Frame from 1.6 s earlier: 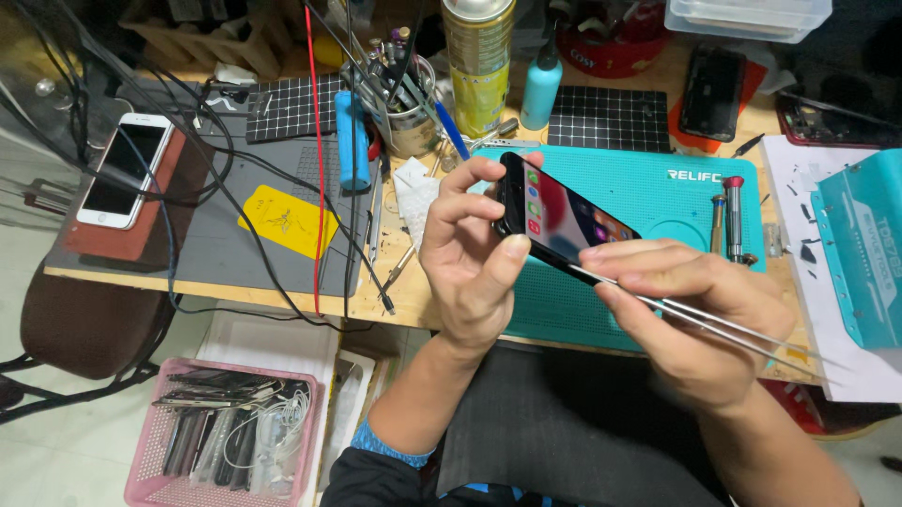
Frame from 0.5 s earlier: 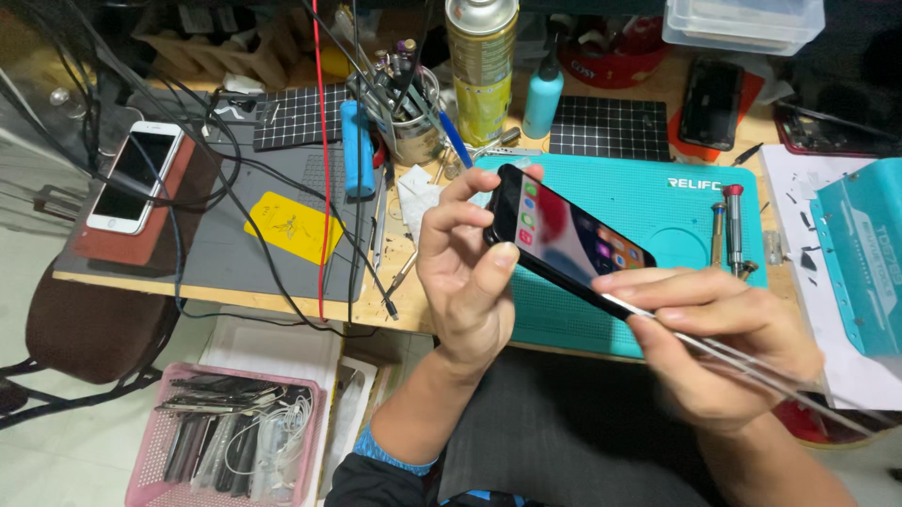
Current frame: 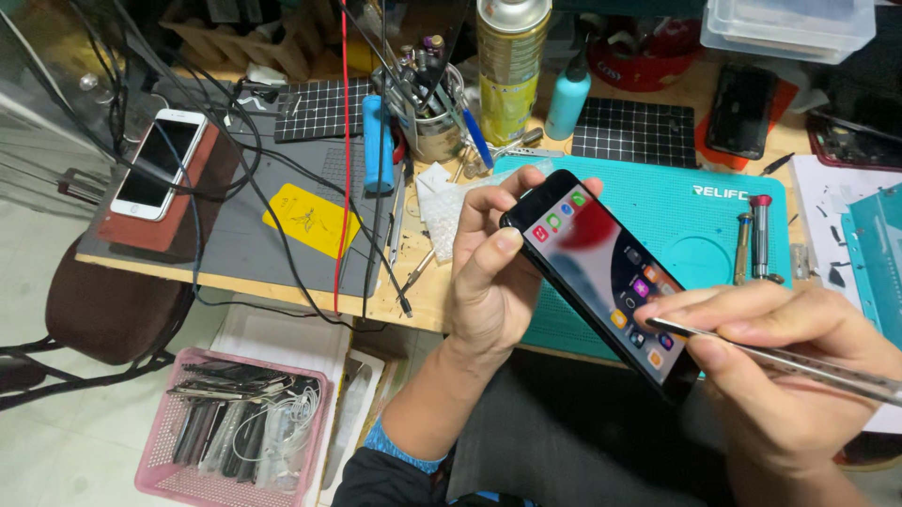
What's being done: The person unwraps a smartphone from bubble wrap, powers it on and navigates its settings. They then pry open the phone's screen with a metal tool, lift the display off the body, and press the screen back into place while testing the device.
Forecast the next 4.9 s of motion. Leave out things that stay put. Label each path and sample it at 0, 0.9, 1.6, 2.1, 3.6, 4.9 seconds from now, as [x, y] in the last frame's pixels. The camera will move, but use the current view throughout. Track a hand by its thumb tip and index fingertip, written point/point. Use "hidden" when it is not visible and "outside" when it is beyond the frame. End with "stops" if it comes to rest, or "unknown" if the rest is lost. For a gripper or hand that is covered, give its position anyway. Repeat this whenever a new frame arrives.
black smartphone: [603, 279] [602, 254] [588, 245] [596, 263] [580, 191] [605, 206]
metal tweezers: [789, 363] [724, 383] [690, 386] [744, 395] [663, 208] hidden
left hand: [517, 236]/[515, 218] [549, 287]/[525, 251] [548, 284]/[521, 251] [519, 267]/[504, 238] [592, 250]/[551, 151] [605, 196]/[607, 172]
right hand: [702, 334]/[735, 336] [620, 336]/[655, 328] [607, 332]/[641, 327] [639, 341]/[675, 339] [643, 224]/[671, 241] [602, 204]/[626, 213]

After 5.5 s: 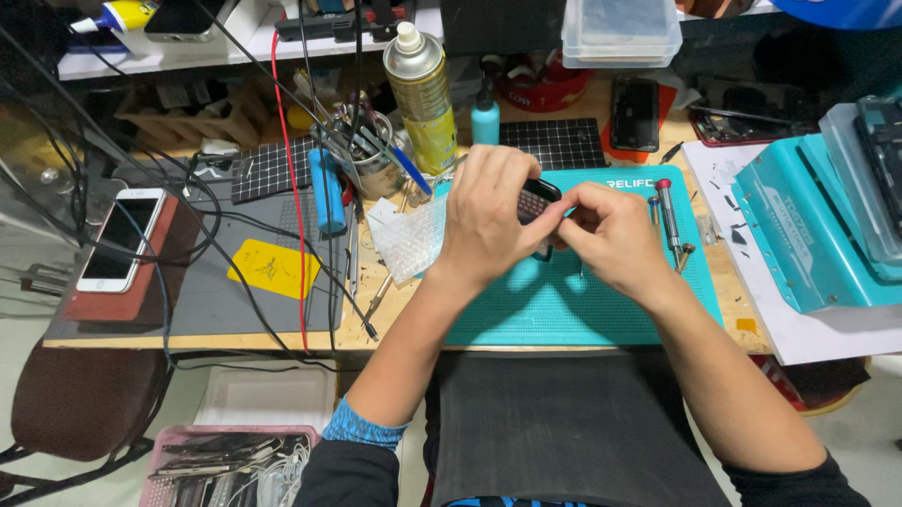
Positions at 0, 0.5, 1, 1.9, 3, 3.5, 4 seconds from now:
black smartphone: [537, 211] [544, 211] [543, 218] [542, 215] [548, 218] [546, 206] [518, 187]
left hand: [565, 199]/[531, 176] [557, 206]/[546, 169] [555, 197]/[548, 163] [548, 198]/[542, 156] [545, 203]/[538, 165] [571, 198]/[531, 165] [554, 213]/[475, 147]
right hand: [562, 218]/[555, 216] [577, 193]/[561, 220] [569, 192]/[568, 178] [559, 183]/[563, 181] [558, 186]/[563, 186] [557, 242]/[552, 239] [557, 225]/[529, 141]

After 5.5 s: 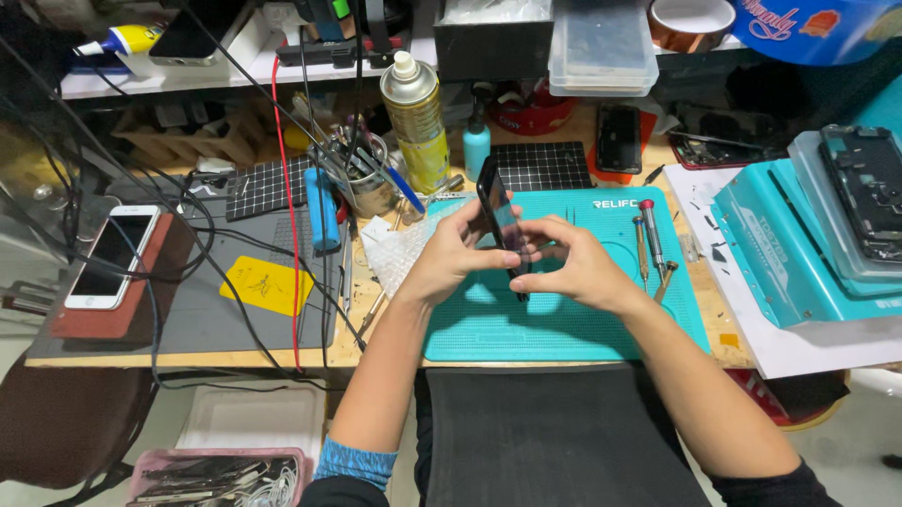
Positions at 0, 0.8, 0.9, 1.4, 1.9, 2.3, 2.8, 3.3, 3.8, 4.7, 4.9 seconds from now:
black smartphone: [503, 228] [504, 248] [504, 247] [499, 238] [514, 228] [528, 204] [533, 198] [527, 206] [517, 212] [516, 223] [515, 221]
left hand: [512, 263]/[510, 197] [510, 288]/[512, 222] [507, 289]/[510, 223] [475, 261]/[482, 220] [449, 246]/[481, 205] [444, 186]/[491, 181] [449, 172]/[507, 175] [446, 202]/[502, 190] [441, 234]/[500, 211] [443, 254]/[504, 216] [446, 256]/[506, 210]
right hand: [515, 288]/[510, 233] [516, 311]/[513, 246] [515, 310]/[512, 245] [573, 250]/[540, 232] [620, 213]/[584, 231] [656, 172]/[620, 174] [652, 161]/[616, 167] [665, 185]/[613, 179] [660, 212]/[611, 218] [651, 240]/[604, 224] [649, 242]/[606, 221]

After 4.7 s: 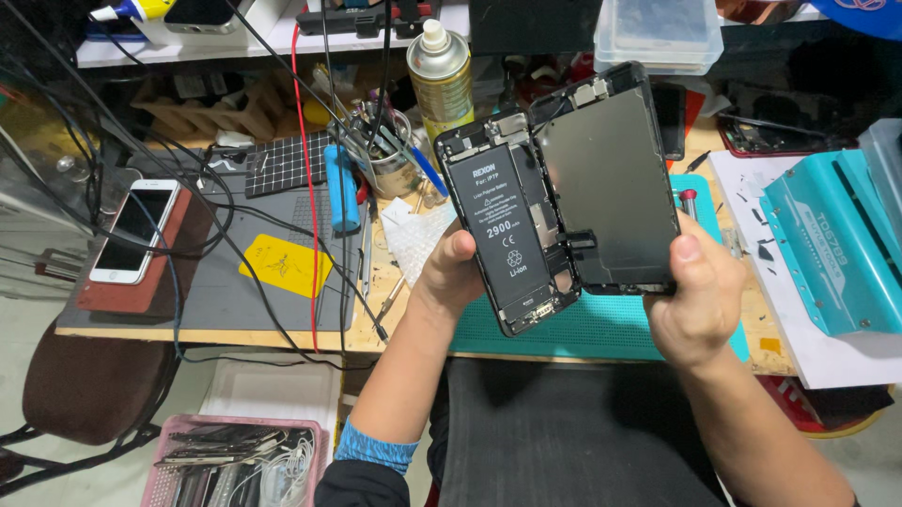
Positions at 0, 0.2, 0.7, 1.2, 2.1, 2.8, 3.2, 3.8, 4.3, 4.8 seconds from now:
black smartphone: [543, 211] [542, 210] [547, 217] [552, 218] [563, 210] [559, 207] [527, 229] [538, 226] [543, 224] [547, 224]
left hand: [464, 241]/[529, 203] [468, 244]/[532, 196] [483, 255]/[528, 208] [489, 256]/[532, 202] [527, 214]/[551, 185] [529, 244]/[540, 189] [525, 269]/[532, 169] [545, 281]/[544, 167] [545, 288]/[524, 149] [552, 290]/[526, 148]
right hand: [690, 237]/[638, 216] [688, 239]/[641, 213] [673, 262]/[644, 215] [669, 267]/[652, 212] [688, 223]/[623, 202] [648, 239]/[588, 228] [576, 294]/[567, 217] [560, 306]/[566, 201] [560, 309]/[563, 211] [567, 309]/[565, 216]

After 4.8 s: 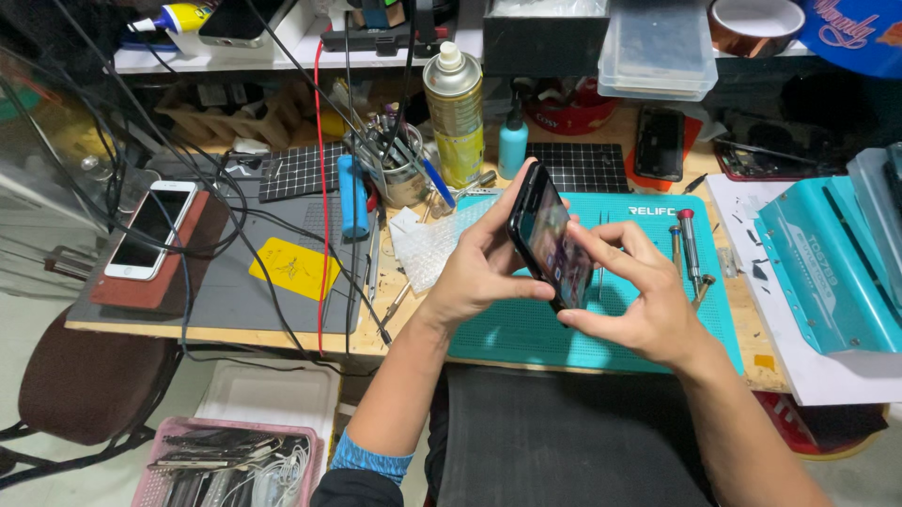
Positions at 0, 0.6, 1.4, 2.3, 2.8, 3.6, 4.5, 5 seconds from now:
black smartphone: [550, 237] [552, 238] [552, 244] [527, 243] [533, 249] [547, 276] [544, 274] [534, 250]
left hand: [552, 300]/[531, 163] [553, 302]/[532, 170] [498, 221]/[514, 221] [446, 220]/[479, 214] [449, 226]/[482, 202] [486, 211]/[510, 207] [490, 211]/[515, 203] [499, 210]/[497, 174]
right hand: [566, 320]/[567, 229] [568, 319]/[564, 234] [571, 281]/[556, 228] [612, 267]/[594, 243] [624, 268]/[607, 250] [596, 315]/[608, 266] [580, 317]/[594, 262] [573, 303]/[574, 257]

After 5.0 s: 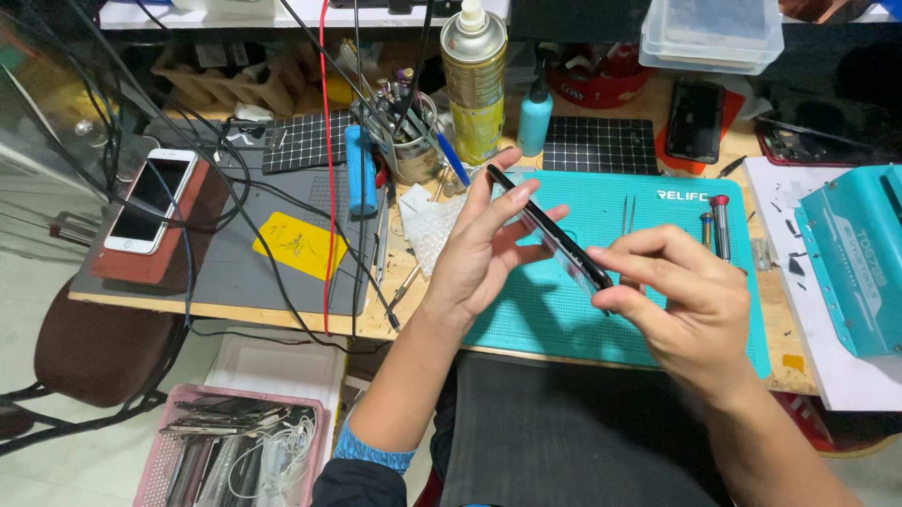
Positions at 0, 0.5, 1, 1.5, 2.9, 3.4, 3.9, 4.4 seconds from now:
black smartphone: [551, 237] [546, 209] [562, 214] [577, 219] [562, 183] [571, 163] [564, 167] [566, 177]
metal tweezers: [627, 228] [627, 228] [629, 237] [703, 238] [690, 200] [648, 193] [624, 198] [629, 201]
left hand: [516, 192]/[514, 151] [518, 175]/[504, 149] [544, 182]/[518, 153] [588, 203]/[546, 156] [550, 168]/[496, 87] [564, 154]/[550, 111] [557, 157]/[543, 118] [559, 163]/[541, 134]
right hand: [591, 295]/[595, 247] [687, 196]/[682, 185] [617, 256]/[638, 263] [633, 232]/[641, 225] [649, 233]/[628, 202] [620, 234]/[609, 200] [613, 232]/[603, 204] [616, 232]/[602, 209]

